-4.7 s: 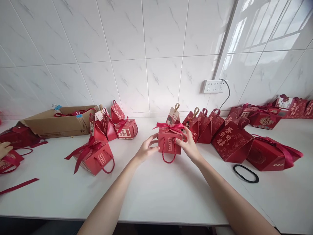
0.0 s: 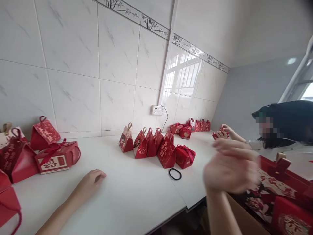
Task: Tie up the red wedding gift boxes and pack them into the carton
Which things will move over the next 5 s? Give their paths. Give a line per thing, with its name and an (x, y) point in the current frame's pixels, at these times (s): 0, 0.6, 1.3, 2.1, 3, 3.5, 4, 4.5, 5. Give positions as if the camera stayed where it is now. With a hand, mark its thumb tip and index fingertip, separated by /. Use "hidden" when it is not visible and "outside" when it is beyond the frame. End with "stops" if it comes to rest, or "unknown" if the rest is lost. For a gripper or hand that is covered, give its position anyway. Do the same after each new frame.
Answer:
red ribbon gift box with cream double-happiness label: (57, 159) (57, 159) (57, 159) (57, 159) (59, 161) (59, 159) (95, 161) (121, 153) (113, 165)
left hand: (102, 177)/(105, 179) (101, 177)/(105, 179) (100, 180)/(107, 180) (100, 182)/(108, 180) (70, 168)/(44, 169) (69, 161)/(41, 166) (93, 162)/(81, 164) (112, 178)/(112, 162) (112, 172)/(109, 158)
right hand: (229, 157)/(206, 153) (153, 159)/(152, 165) (123, 164)/(119, 161) (122, 171)/(120, 170) (122, 172)/(119, 171) (122, 172)/(119, 171) (112, 178)/(112, 164) (123, 160)/(129, 150) (125, 160)/(123, 157)

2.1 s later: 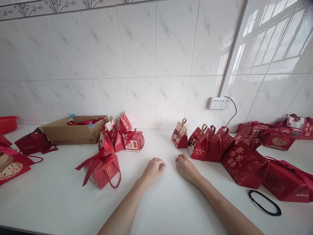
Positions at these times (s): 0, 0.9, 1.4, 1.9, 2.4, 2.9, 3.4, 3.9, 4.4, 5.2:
red ribbon gift box with cream double-happiness label: (133, 141) (134, 142) (134, 140) (156, 147) (182, 147) (175, 156) (180, 163) (175, 158) (172, 158) (168, 158)
left hand: (161, 167)/(167, 168) (140, 148)/(127, 145) (139, 143)/(126, 143) (154, 147)/(146, 147) (174, 169)/(173, 154) (174, 162)/(169, 148) unknown
right hand: (178, 163)/(175, 161) (178, 164)/(175, 162) (178, 164)/(175, 162) (171, 167)/(170, 154) (183, 154)/(187, 144) (185, 155)/(181, 151) (191, 152)/(180, 147) (200, 146)/(189, 150) (181, 154)/(180, 154) (182, 156)/(179, 163)

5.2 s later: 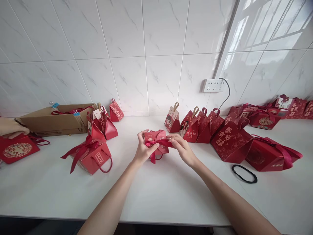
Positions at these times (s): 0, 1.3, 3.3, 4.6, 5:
red ribbon gift box with cream double-happiness label: (156, 142) (159, 144) (147, 142) (162, 140) (159, 141)
left hand: (158, 143)/(148, 132) (161, 145)/(151, 134) (56, 150)/(40, 138) (160, 151)/(157, 131) (158, 143)/(152, 130)
right hand: (171, 139)/(168, 146) (168, 139)/(169, 143) (163, 161)/(161, 138) (170, 142)/(168, 131) (167, 146)/(166, 135)

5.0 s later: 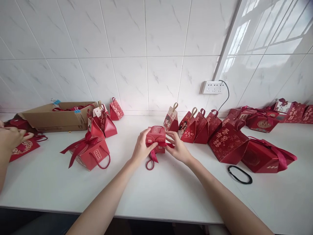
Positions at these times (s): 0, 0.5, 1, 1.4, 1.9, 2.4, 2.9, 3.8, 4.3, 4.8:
red ribbon gift box with cream double-happiness label: (156, 140) (154, 141) (154, 139) (154, 139) (153, 141) (153, 141) (152, 141) (155, 141) (155, 141) (151, 144)
left hand: (155, 142)/(150, 129) (155, 137)/(145, 127) (153, 138)/(145, 126) (154, 137)/(146, 128) (154, 138)/(146, 129) (155, 140)/(147, 130) (156, 140)/(147, 130) (151, 138)/(149, 139) (148, 135)/(148, 138) (145, 135)/(143, 139)
right hand: (165, 145)/(164, 134) (163, 143)/(166, 146) (163, 146)/(164, 148) (161, 150)/(164, 154) (160, 153)/(163, 156) (165, 135)/(165, 142) (163, 137)/(164, 144) (167, 136)/(171, 144) (167, 137)/(169, 144) (162, 158)/(164, 134)

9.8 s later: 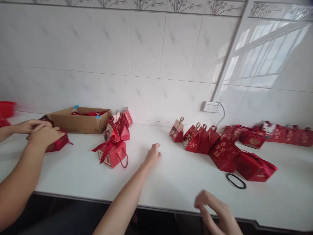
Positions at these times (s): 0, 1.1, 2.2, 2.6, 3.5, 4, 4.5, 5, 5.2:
red triangular gift box with gold characters: (123, 130) (123, 130) (172, 136) (167, 145) (174, 148) (173, 147) (175, 146) (173, 145) (172, 145)
left hand: (158, 153)/(160, 146) (134, 137)/(131, 131) (175, 158)/(179, 150) (158, 140)/(155, 135) (169, 154)/(169, 145) (169, 152)/(168, 145) (176, 152)/(177, 148) (175, 149)/(173, 145) (177, 152)/(175, 148)
right hand: (191, 195)/(188, 202) (160, 160)/(158, 164) (176, 141)/(174, 142) (173, 147)/(171, 143) (178, 152)/(175, 147) (177, 151)/(175, 148) (181, 144)/(173, 147) (178, 145)/(171, 153) (177, 145)/(171, 151)

